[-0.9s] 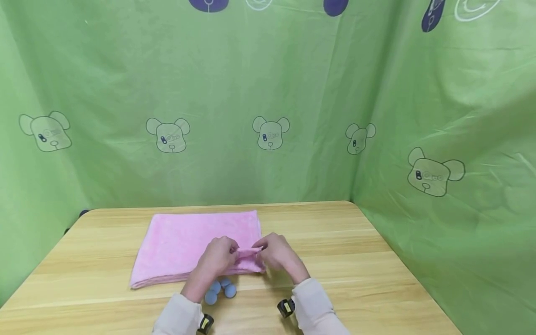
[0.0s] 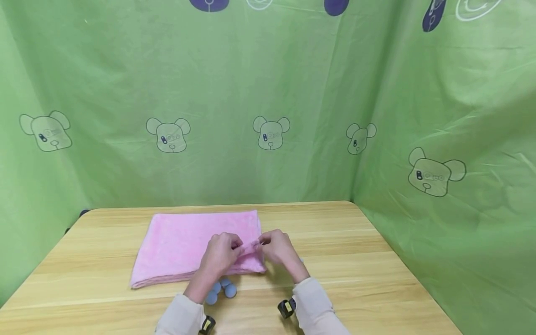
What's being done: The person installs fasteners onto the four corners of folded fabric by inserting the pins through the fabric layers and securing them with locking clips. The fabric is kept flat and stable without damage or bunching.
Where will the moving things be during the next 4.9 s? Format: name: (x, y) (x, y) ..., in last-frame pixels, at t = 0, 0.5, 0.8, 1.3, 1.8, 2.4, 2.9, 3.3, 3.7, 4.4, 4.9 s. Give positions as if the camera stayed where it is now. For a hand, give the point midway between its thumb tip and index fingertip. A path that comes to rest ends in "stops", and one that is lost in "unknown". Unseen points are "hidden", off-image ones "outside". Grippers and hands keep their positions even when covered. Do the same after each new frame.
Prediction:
small blue fastener pin: hidden (282, 257) (282, 257) hidden hidden (266, 250) (256, 254) (255, 255) stops
right hand: (269, 245) (290, 244) (295, 252) (295, 256) (296, 256) (277, 252) (269, 256) (269, 256) (269, 255) stops

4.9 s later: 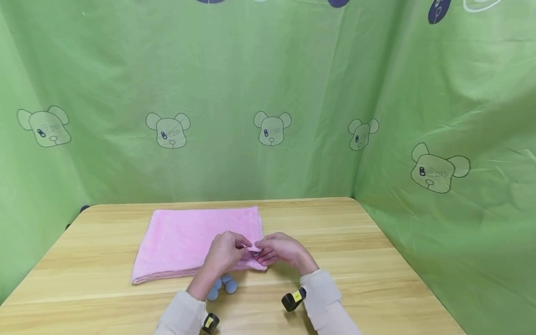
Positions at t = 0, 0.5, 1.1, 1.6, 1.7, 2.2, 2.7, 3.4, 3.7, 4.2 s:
left hand: (262, 248) (262, 249) (261, 251) (261, 252) (261, 252) (260, 254) (259, 249) (259, 249) (251, 255) (244, 279)

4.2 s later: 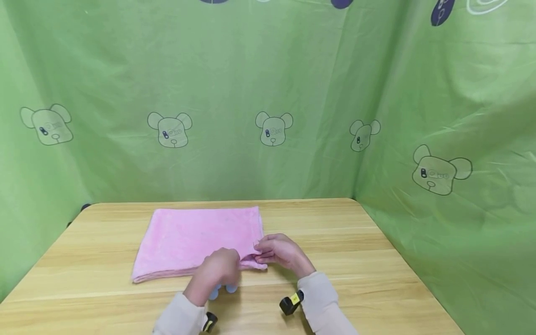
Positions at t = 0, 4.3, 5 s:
blue round fastener cap: (231, 288) (250, 239) (252, 240)
left hand: (245, 279) (265, 235) (269, 237)

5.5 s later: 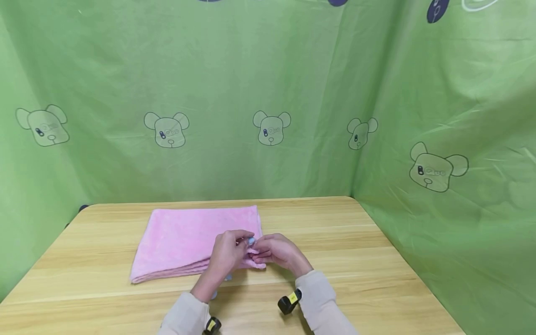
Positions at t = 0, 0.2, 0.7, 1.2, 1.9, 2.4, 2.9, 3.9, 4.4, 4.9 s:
blue round fastener cap: (250, 241) (251, 240) (251, 243) (253, 243) (253, 242) (236, 222) (216, 212) (213, 221) stops

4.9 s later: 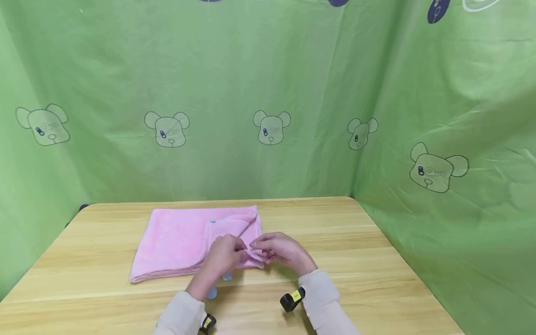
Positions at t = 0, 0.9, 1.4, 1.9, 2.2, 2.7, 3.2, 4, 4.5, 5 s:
right hand: (265, 245) (268, 243) (267, 243) (273, 234) (288, 229) (291, 245) (291, 253) (288, 248) (289, 243) (285, 241)

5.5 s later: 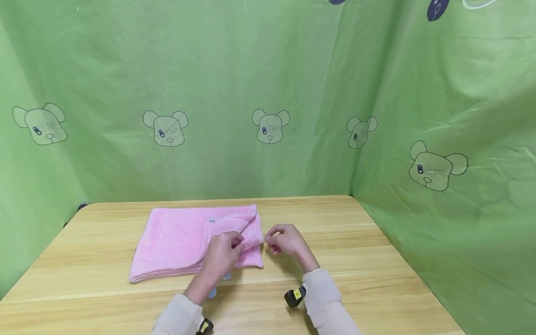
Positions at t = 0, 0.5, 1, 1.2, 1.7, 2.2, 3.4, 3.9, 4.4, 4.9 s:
small blue fastener pin: (266, 242) (254, 247) (253, 248) (253, 248) (254, 249) (252, 250) hidden hidden hidden hidden
left hand: (258, 242) (258, 239) (258, 239) (259, 239) (260, 241) (260, 242) (260, 245) (260, 246) (259, 244) (249, 247)
right hand: (279, 238) (269, 245) (267, 247) (266, 247) (266, 242) stops

